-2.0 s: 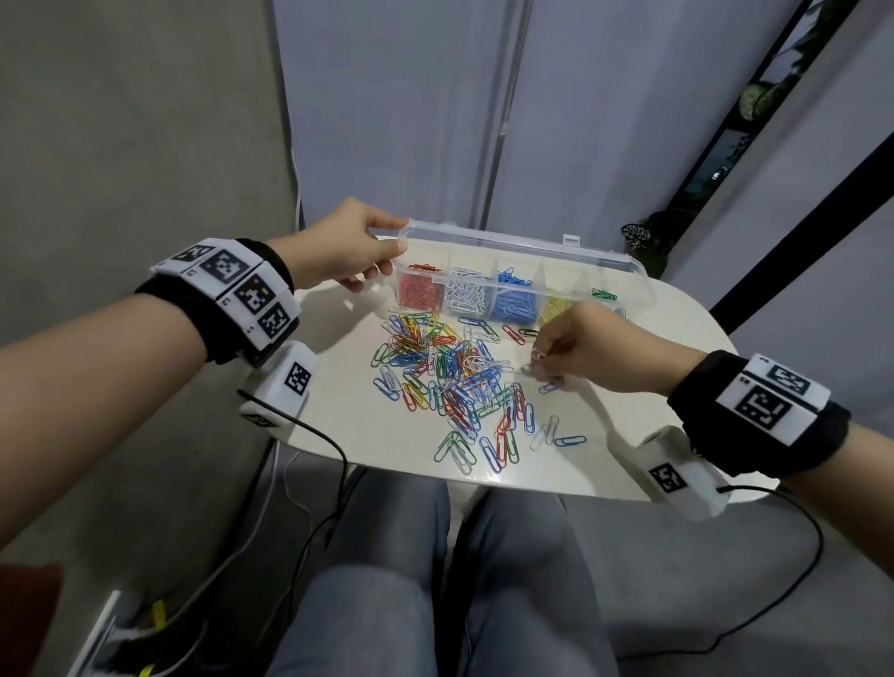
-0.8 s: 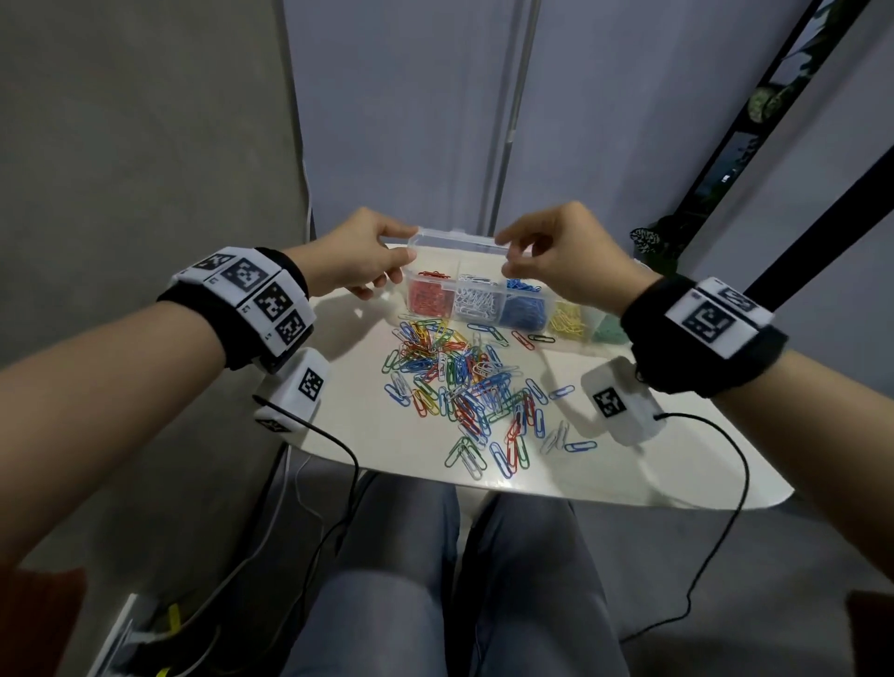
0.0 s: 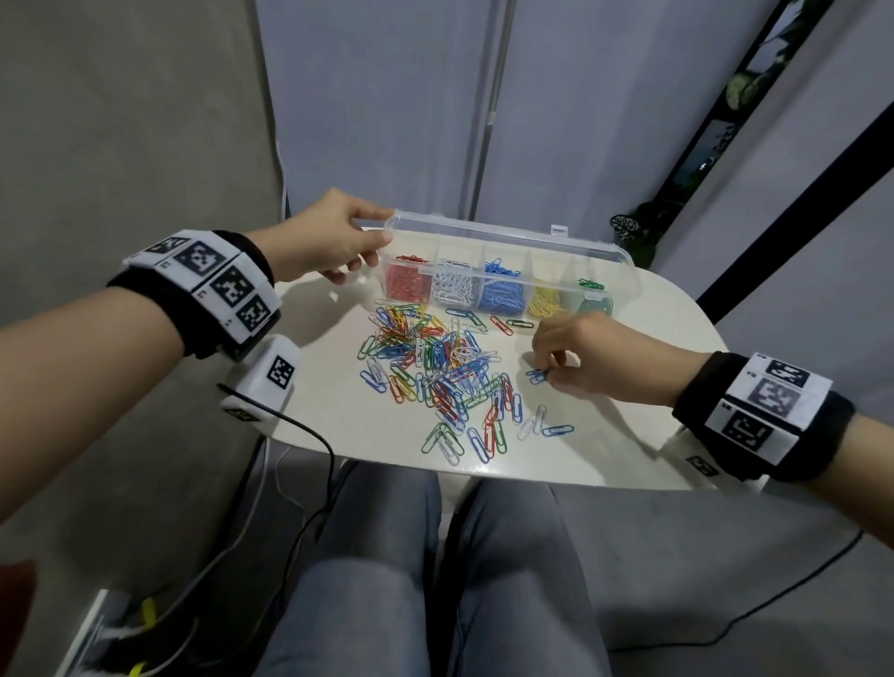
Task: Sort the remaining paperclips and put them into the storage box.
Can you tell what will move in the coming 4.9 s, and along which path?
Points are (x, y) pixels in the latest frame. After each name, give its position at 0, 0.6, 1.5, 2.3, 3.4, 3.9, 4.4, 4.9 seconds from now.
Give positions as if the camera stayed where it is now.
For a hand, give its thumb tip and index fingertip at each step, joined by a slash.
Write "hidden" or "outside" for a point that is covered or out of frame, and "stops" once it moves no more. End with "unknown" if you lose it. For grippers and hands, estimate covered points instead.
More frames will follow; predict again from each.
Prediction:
blue paperclip: (535, 374) (543, 398) (535, 403) (492, 225) hidden hidden hidden hidden
blue paperclip: (539, 378) (544, 399) (537, 403) (492, 225) hidden hidden hidden hidden
blue paperclip: (557, 430) (557, 430) (537, 404) (492, 225) hidden hidden hidden hidden
white paperclip: hidden hidden hidden hidden (470, 355) (507, 251) (461, 221) hidden
right hand: (554, 374)/(544, 378) (553, 404)/(545, 399) (547, 407)/(537, 403) (493, 237)/(499, 239) (489, 351)/(470, 352) (510, 260)/(518, 257) (471, 238)/(473, 235) (481, 245)/(476, 232)

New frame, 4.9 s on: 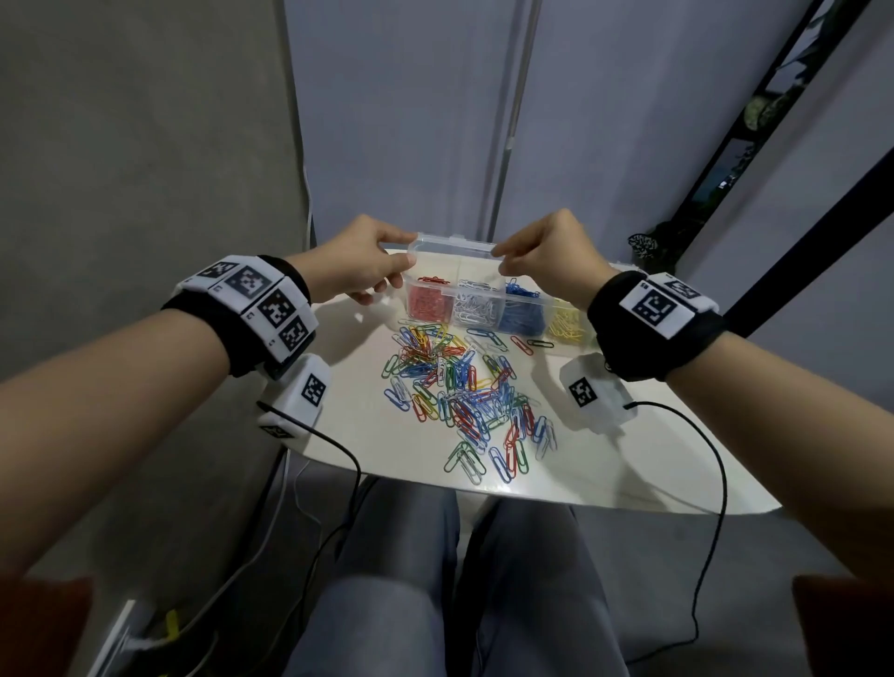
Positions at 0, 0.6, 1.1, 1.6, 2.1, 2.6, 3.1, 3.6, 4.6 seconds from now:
right hand: (502, 267)/(497, 254) (542, 378)/(532, 378) (409, 366)/(397, 341) (512, 381)/(481, 346) (514, 383)/(496, 362) (528, 347)/(526, 348) (531, 346)/(532, 355) (532, 353)/(530, 353) (564, 352)/(541, 345)

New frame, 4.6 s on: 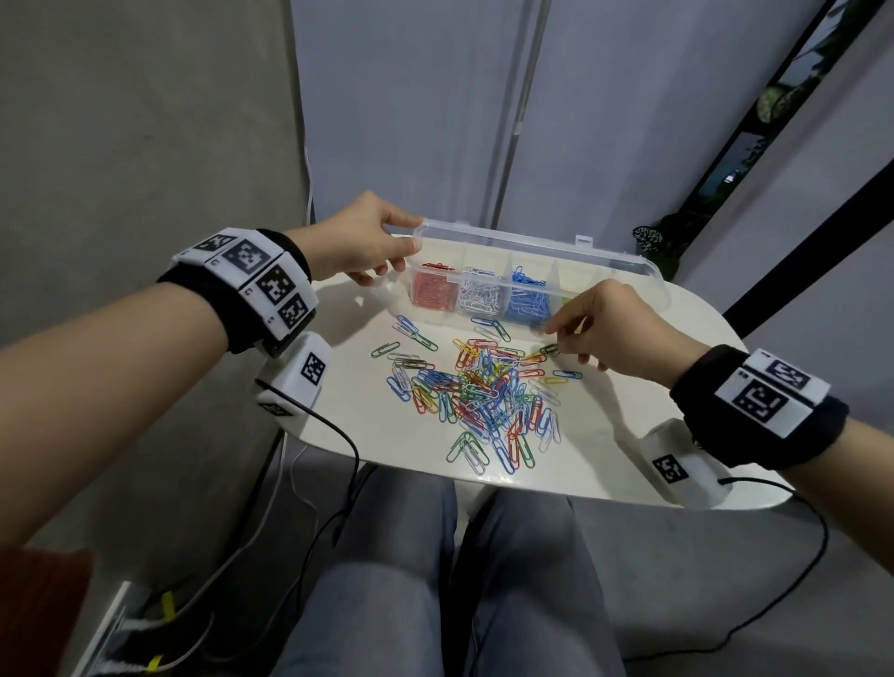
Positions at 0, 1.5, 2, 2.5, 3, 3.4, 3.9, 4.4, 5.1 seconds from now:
green paperclip: (549, 349) hidden hidden hidden (582, 265) hidden hidden hidden hidden
blue paperclip: (567, 374) (567, 374) (567, 374) (567, 374) (567, 374) (567, 374) (565, 377) (553, 367) (478, 352)
right hand: (570, 343)/(547, 336) (533, 343)/(494, 340) (510, 351)/(534, 358) (527, 357)/(519, 362) (581, 278)/(585, 268) (639, 275)/(640, 252) (573, 380)/(567, 378) (558, 371)/(556, 366) (474, 367)/(472, 350)

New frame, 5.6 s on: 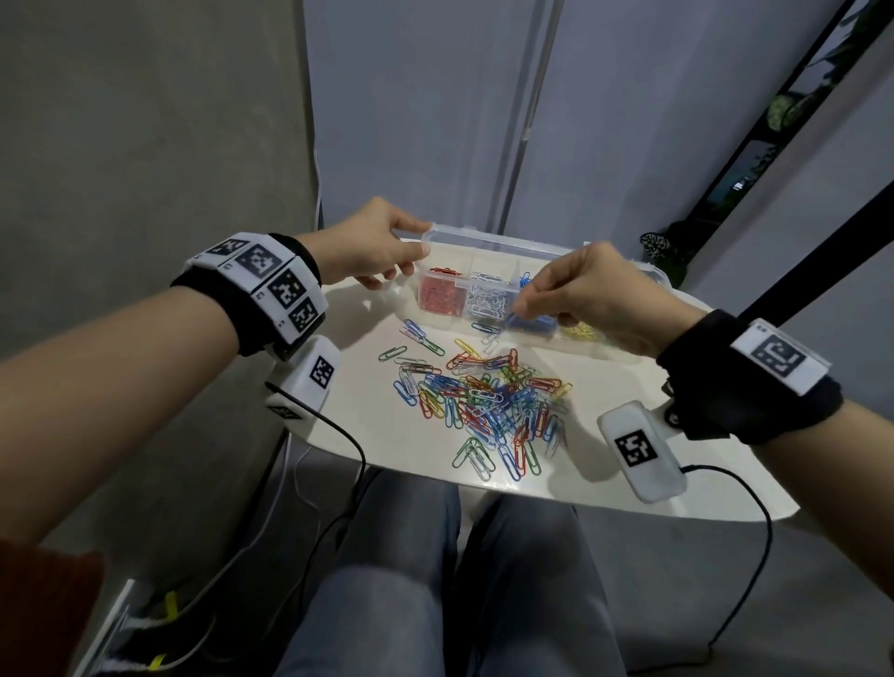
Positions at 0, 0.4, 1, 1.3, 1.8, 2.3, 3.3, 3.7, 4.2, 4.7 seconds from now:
white paperclip: hidden hidden hidden hidden hidden (445, 336) (546, 250) hidden hidden hidden
right hand: (515, 309)/(519, 307) (537, 252)/(548, 244) (481, 327)/(496, 340) (466, 326)/(484, 331) (421, 320)/(387, 311) (453, 341)/(456, 343) (537, 256)/(542, 258) (489, 250)/(501, 242) (543, 421)/(506, 390) (524, 358)/(529, 356)

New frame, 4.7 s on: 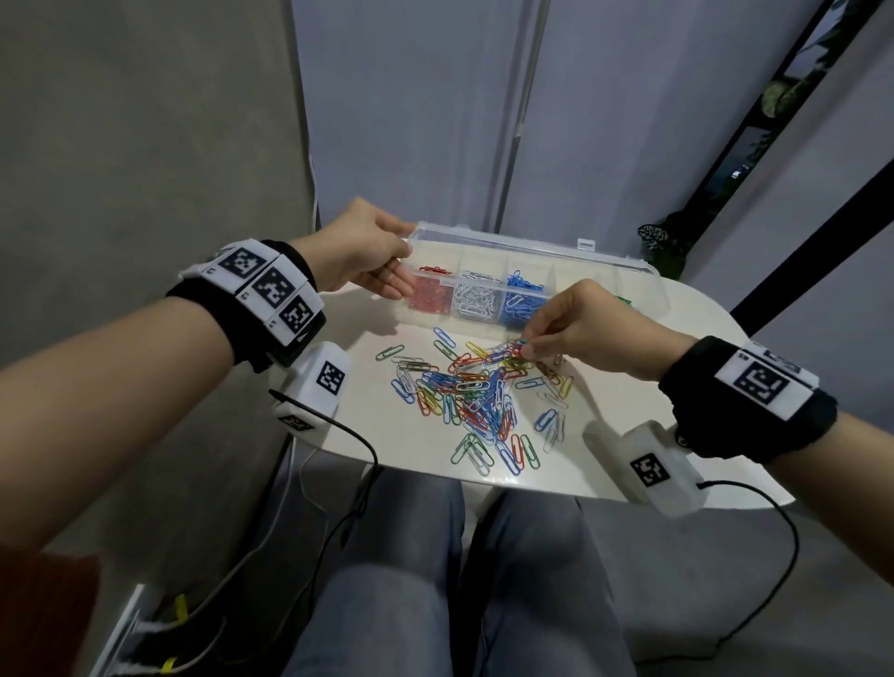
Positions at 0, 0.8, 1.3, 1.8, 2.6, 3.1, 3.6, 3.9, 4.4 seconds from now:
blue paperclip: (518, 346) (529, 340) (534, 250) hidden hidden hidden hidden hidden hidden
green paperclip: hidden hidden hidden hidden (528, 326) (609, 242) hidden hidden hidden
right hand: (521, 354)/(525, 351) (534, 345)/(533, 336) (542, 248)/(548, 253) (539, 318)/(534, 306) (529, 318)/(533, 334) (617, 240)/(626, 247) (541, 347)/(526, 327) (497, 401)/(470, 373) (516, 344)/(517, 341)

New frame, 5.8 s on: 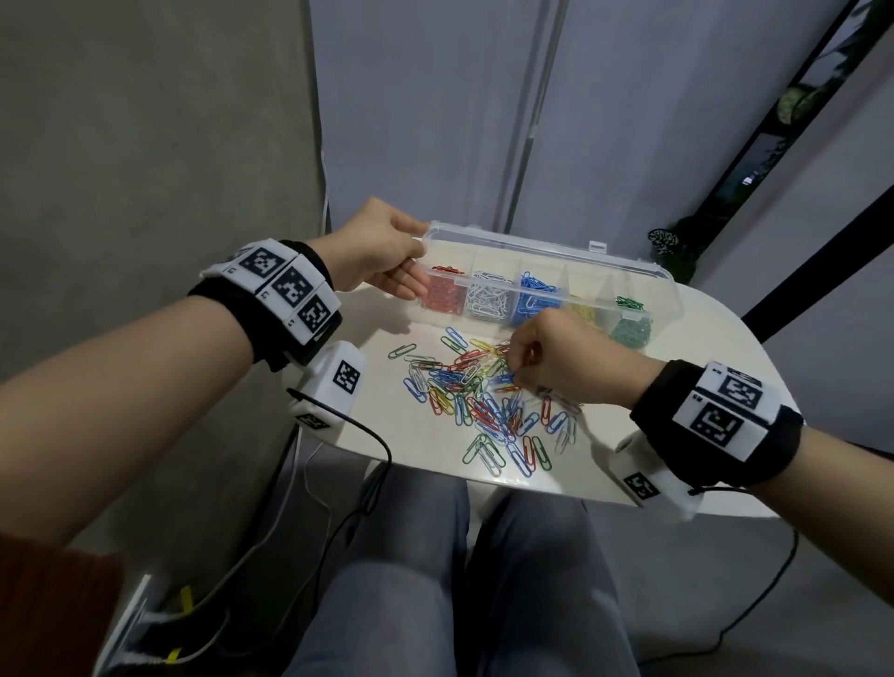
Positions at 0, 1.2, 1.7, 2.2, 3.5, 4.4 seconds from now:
blue paperclip: hidden hidden (506, 362) (521, 339) (512, 348) (499, 369)
right hand: (519, 380)/(514, 379) (514, 376)/(513, 368) (522, 369)/(512, 363) (540, 348)/(517, 325) (519, 351)/(494, 342) (505, 379)/(501, 368)

